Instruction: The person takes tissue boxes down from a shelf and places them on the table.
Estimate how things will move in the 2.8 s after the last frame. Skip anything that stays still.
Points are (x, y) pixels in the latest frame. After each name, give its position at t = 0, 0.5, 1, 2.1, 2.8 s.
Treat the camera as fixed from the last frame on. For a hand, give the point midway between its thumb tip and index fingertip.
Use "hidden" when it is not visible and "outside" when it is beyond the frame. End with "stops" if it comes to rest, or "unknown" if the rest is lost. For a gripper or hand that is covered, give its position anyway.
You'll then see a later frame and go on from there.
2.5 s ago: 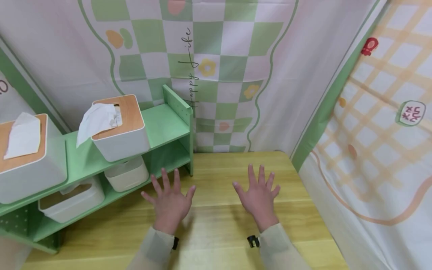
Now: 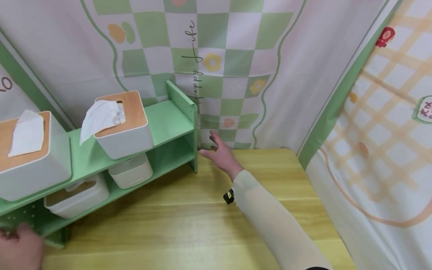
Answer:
green two-tier shelf: (105, 169) (103, 169) (104, 169) (109, 165) (116, 164)
right hand: (215, 139) (200, 145) (200, 141) (206, 143) (212, 146)

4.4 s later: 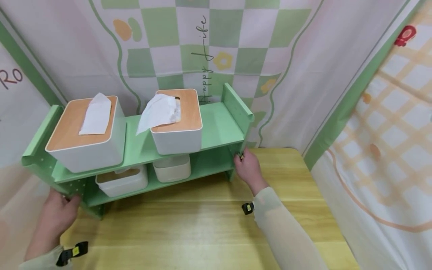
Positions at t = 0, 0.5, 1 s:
green two-tier shelf: (145, 158) (153, 152) (167, 147)
left hand: (84, 183) (93, 174) (107, 163)
right hand: (245, 151) (252, 152) (261, 153)

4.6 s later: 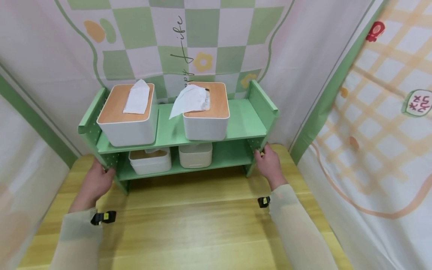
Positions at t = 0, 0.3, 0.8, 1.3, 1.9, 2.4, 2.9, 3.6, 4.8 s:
left hand: (119, 156) (120, 156) (128, 176) (163, 175) (176, 147) (182, 140) (176, 148) (173, 154) (169, 159)
right hand: (266, 145) (266, 146) (271, 145) (297, 142) (277, 132) (241, 117) (216, 120) (217, 120) (239, 140)

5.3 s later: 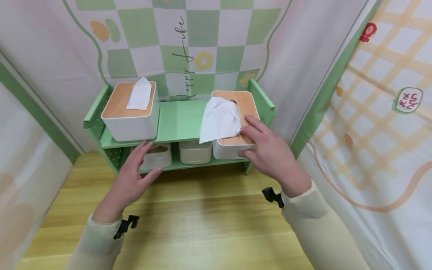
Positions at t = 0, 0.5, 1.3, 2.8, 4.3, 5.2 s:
left hand: (166, 155) (159, 157) (152, 157) (138, 155) (109, 149) (93, 121)
right hand: (249, 144) (267, 160) (278, 175) (286, 200) (290, 213) (294, 208)

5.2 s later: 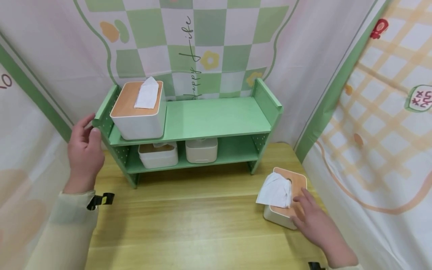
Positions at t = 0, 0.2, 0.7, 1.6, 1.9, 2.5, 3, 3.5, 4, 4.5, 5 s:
left hand: (103, 119) (104, 116) (109, 114) stops
right hand: (301, 209) (301, 207) (296, 199) (274, 175) (270, 169) (261, 147) (246, 131) (233, 126) (211, 122) unknown

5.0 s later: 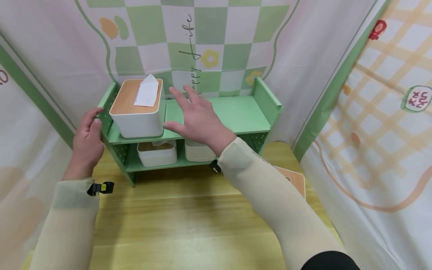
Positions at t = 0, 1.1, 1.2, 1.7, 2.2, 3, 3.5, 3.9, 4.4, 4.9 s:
right hand: (176, 107) (142, 118) (140, 118) (147, 120) (159, 128) (173, 133) (185, 134) (192, 135) (201, 134) (207, 131)

